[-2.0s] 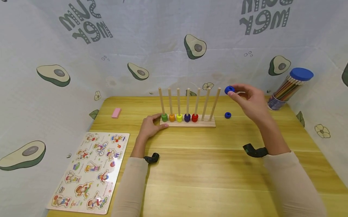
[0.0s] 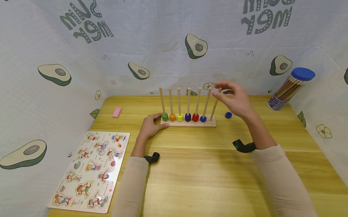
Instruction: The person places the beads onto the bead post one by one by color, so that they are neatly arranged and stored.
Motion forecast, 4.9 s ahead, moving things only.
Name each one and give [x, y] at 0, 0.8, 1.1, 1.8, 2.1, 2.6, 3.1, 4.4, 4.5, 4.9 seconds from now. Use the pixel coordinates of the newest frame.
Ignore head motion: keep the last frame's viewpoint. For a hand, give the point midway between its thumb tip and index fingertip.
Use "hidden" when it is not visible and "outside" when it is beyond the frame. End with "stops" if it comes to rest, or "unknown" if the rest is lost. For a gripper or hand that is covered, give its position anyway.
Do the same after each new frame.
blue wooden bead: [228, 115] [228, 115] [228, 115] [229, 114] [229, 115] [230, 114] [234, 104] [211, 87] stops
right hand: [221, 89] [235, 103] [235, 107] [235, 113] [235, 114] [236, 114] [239, 104] [217, 87] [216, 88] [216, 90]

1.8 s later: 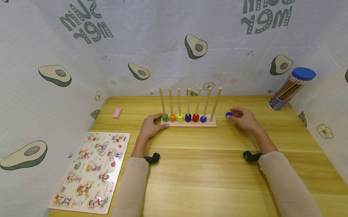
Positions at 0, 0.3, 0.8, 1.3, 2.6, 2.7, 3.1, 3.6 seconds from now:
blue wooden bead: [229, 115] [229, 115] [230, 115] [234, 104] [210, 87] [210, 88] [210, 90] [207, 99]
right hand: [236, 113] [235, 114] [236, 114] [239, 104] [217, 87] [216, 88] stops

